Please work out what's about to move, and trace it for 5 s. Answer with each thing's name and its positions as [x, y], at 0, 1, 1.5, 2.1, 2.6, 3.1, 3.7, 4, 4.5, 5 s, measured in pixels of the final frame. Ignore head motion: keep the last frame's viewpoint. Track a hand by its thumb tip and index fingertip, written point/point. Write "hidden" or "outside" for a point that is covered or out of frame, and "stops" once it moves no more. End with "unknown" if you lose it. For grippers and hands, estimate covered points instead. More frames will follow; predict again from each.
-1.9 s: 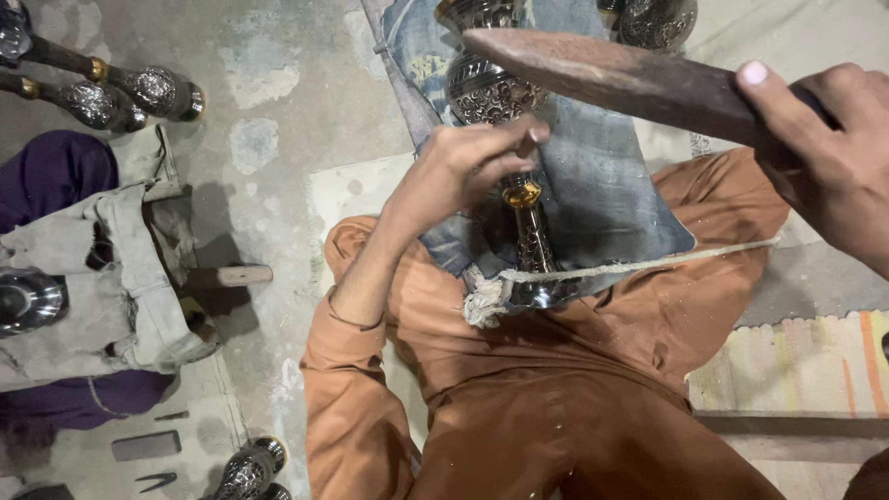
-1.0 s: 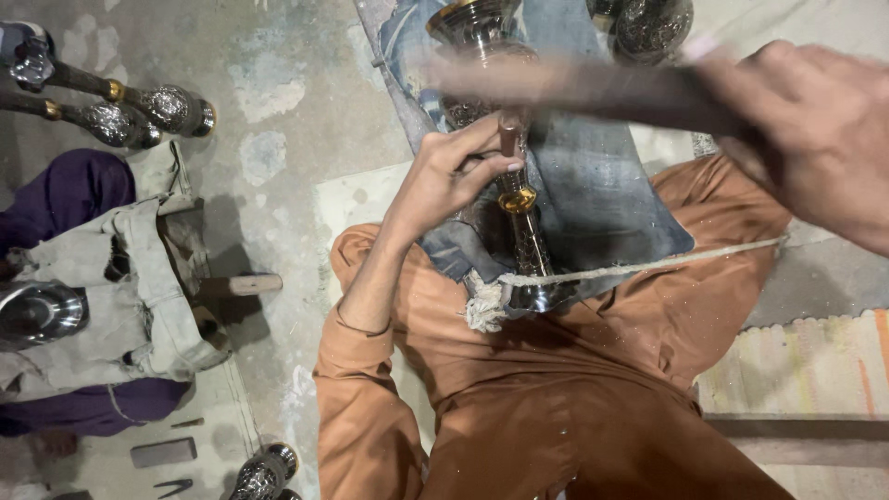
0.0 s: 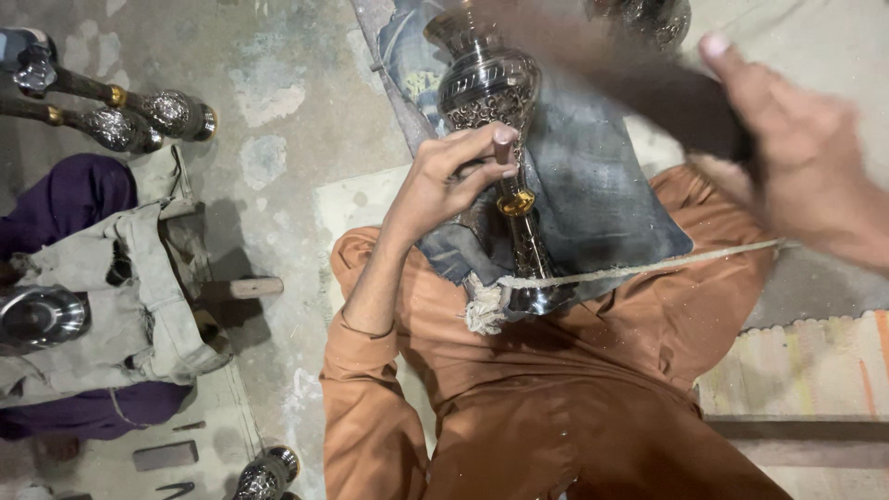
flat wooden striking stick: [632, 76] [668, 92] [741, 92] [761, 73] [722, 80] [618, 115] [608, 111] [662, 87] [657, 93] [680, 100]
small reddish-handled engraving chisel: [501, 151] [521, 142] [522, 150] [518, 133] [521, 132] [519, 137] [517, 141] [520, 140] [481, 115] [439, 88]
left hand: [504, 172]/[508, 131] [519, 170]/[537, 110] [517, 176]/[547, 121] [521, 159]/[532, 107] [518, 161]/[524, 106] [518, 163]/[527, 114] [516, 165]/[522, 116] [516, 166]/[526, 111] [506, 130]/[512, 81] outside
right hand: [682, 140]/[700, 15] [691, 176]/[753, 104] [660, 170]/[714, 149] [685, 141]/[758, 64] [654, 143]/[703, 79] [656, 168]/[652, 90] [664, 175]/[659, 93] [665, 160]/[723, 74] [681, 175]/[720, 98] [683, 188]/[719, 128]

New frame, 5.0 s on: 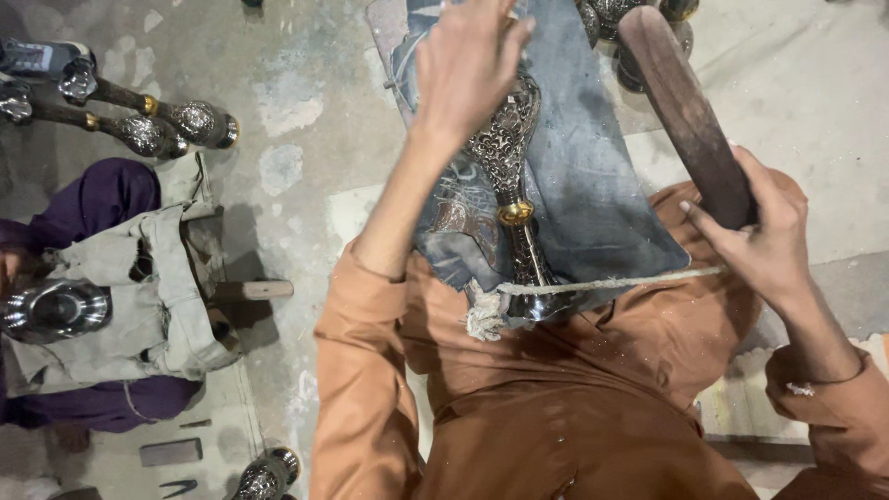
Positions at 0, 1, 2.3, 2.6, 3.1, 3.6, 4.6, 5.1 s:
flat wooden striking stick: [688, 119] [696, 131] [704, 120] [690, 112] [850, 69] [647, 102] [712, 74] [604, 119]
small reddish-handled engraving chisel: [451, 104] [388, 61] [541, 156] [539, 162] [545, 165] [537, 149] [531, 150] [529, 156]
left hand: [525, 17]/[511, 6] [419, 42]/[371, 13] [546, 177]/[552, 124] [545, 180]/[552, 135] [538, 185]/[552, 140] [543, 175]/[542, 120] [534, 177]/[533, 129] [536, 179]/[535, 158]
right hand: [690, 206]/[726, 148] [700, 219]/[729, 168] [825, 158]/[835, 95] [804, 170]/[789, 100] [755, 147]/[789, 104] [789, 135]/[766, 73] [689, 132]/[705, 48] [717, 139]/[683, 74]

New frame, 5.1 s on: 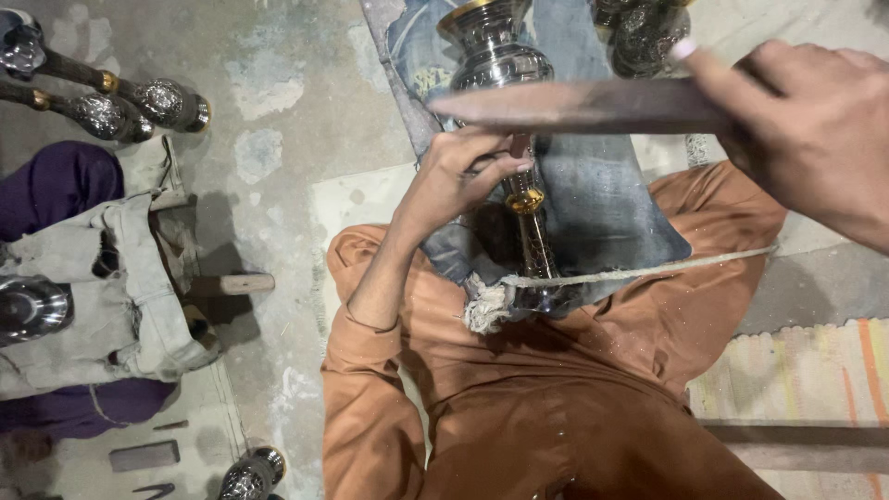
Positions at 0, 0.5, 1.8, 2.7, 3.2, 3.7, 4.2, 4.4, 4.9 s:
flat wooden striking stick: [597, 107] [658, 65] [740, 90] [643, 118] [683, 90] [746, 78] [640, 99] [640, 101] [738, 74]
small reddish-handled engraving chisel: [520, 144] [516, 146] [532, 135] [541, 131] [537, 128] [542, 129] stops
left hand: [526, 168]/[525, 146] [518, 168]/[518, 131] [527, 164]/[543, 103] stops
right hand: [708, 129]/[679, 63] [727, 123]/[694, 76] [698, 160]/[768, 85] [688, 186]/[708, 120] [679, 159]/[760, 84] [678, 152]/[728, 104] [665, 155]/[701, 123] [663, 159]/[696, 109] [684, 154]/[731, 109]

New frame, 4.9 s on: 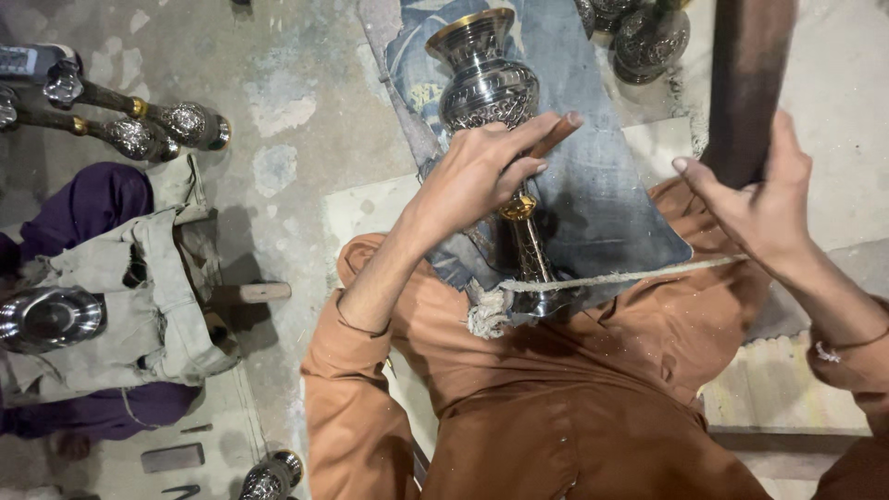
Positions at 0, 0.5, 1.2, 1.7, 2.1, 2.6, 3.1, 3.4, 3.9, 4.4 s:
flat wooden striking stick: [747, 72] [689, 110] [702, 119] [709, 129] [736, 111] [744, 119] [696, 109] [644, 119] [658, 95] [745, 56]
small reddish-handled engraving chisel: [550, 140] [432, 5] [438, 11] [381, 53] [470, 142] [545, 139] [538, 140] [534, 147] [533, 137] [522, 134]
left hand: [537, 165]/[552, 110] [449, 11]/outside outside [411, 45]/[393, 38] [502, 165]/[494, 115] [546, 163]/[555, 102] [544, 167]/[551, 113] [540, 169]/[541, 137] [537, 165]/[539, 114] [528, 164]/[528, 106]
right hand: [695, 155]/[742, 108] [697, 186]/[728, 137] [700, 200]/[733, 143] [701, 209]/[729, 171] [705, 221]/[727, 196] [756, 223]/[809, 140] [789, 182]/[804, 95] [779, 182]/[739, 123] [760, 154]/[760, 73] [736, 129]/[777, 56]

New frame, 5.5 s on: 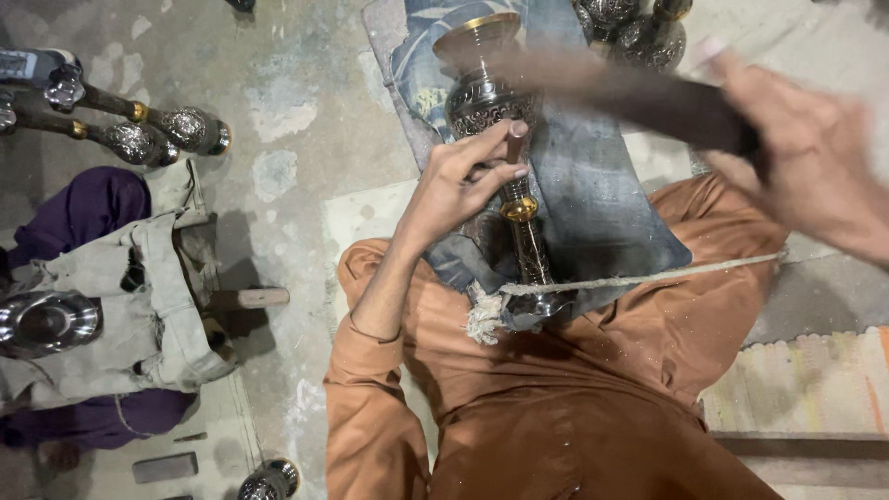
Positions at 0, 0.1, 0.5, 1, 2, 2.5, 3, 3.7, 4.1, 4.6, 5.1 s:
flat wooden striking stick: [632, 97] [652, 107] [630, 99] [693, 101] [777, 114] [638, 136] [624, 132] [727, 95] [718, 92] [620, 128] [660, 127]
small reddish-handled engraving chisel: [514, 144] [514, 147] [478, 143] [534, 146] [536, 156] [540, 141] [532, 141] [536, 139] [540, 138] [537, 146] [530, 141]
left hand: [521, 170]/[521, 120] [517, 171]/[516, 120] [505, 162]/[504, 124] [533, 175]/[549, 114] [524, 182]/[549, 127] [532, 169]/[545, 110] [529, 168]/[539, 106] [530, 169]/[540, 110] [531, 167]/[542, 111] [530, 171]/[543, 119] [530, 169]/[550, 123]
right hand: [705, 152]/[709, 67] [709, 165]/[690, 92] [715, 168]/[721, 84] [722, 192]/[757, 116] [702, 182]/[763, 141] [697, 209]/[714, 142] [684, 192]/[689, 133] [681, 171]/[759, 96] [679, 163]/[749, 82] [676, 183]/[680, 123] [697, 206]/[717, 136]

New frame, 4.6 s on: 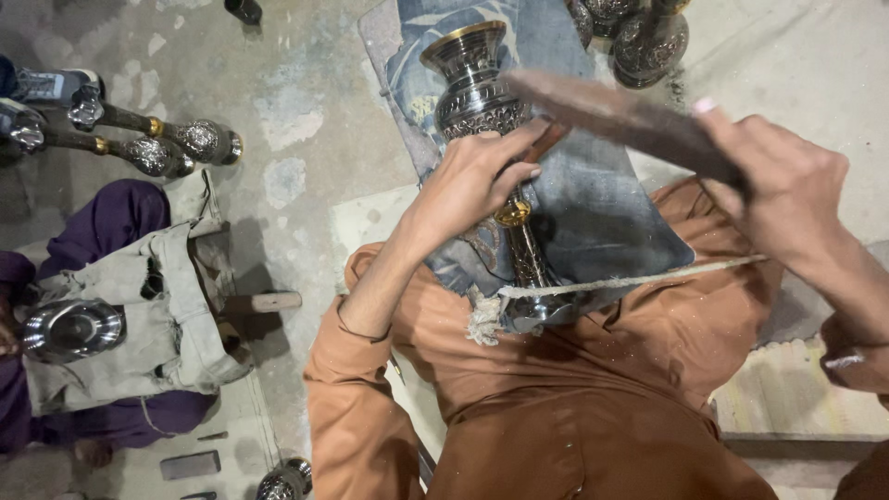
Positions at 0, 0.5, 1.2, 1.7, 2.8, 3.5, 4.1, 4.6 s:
flat wooden striking stick: [628, 122] [669, 119] [666, 142] [732, 81] [782, 57] [660, 118] [737, 87] [649, 103]
small reddish-handled engraving chisel: [542, 144] [534, 139] [556, 149] [552, 141] [553, 144] [555, 147] [561, 149] [557, 156]
left hand: [536, 170]/[547, 117] [535, 167]/[553, 121] [545, 168]/[572, 115] [541, 166]/[562, 117] [554, 170]/[557, 112] [556, 174]/[555, 116] [563, 179]/[561, 118] [563, 183]/[555, 126]
right hand: [689, 176]/[689, 115] [711, 199]/[729, 126] [715, 219]/[724, 148] [704, 172]/[763, 87] [731, 145]/[794, 47] [755, 180]/[732, 102] [781, 159]/[776, 75] [770, 139]/[732, 60]

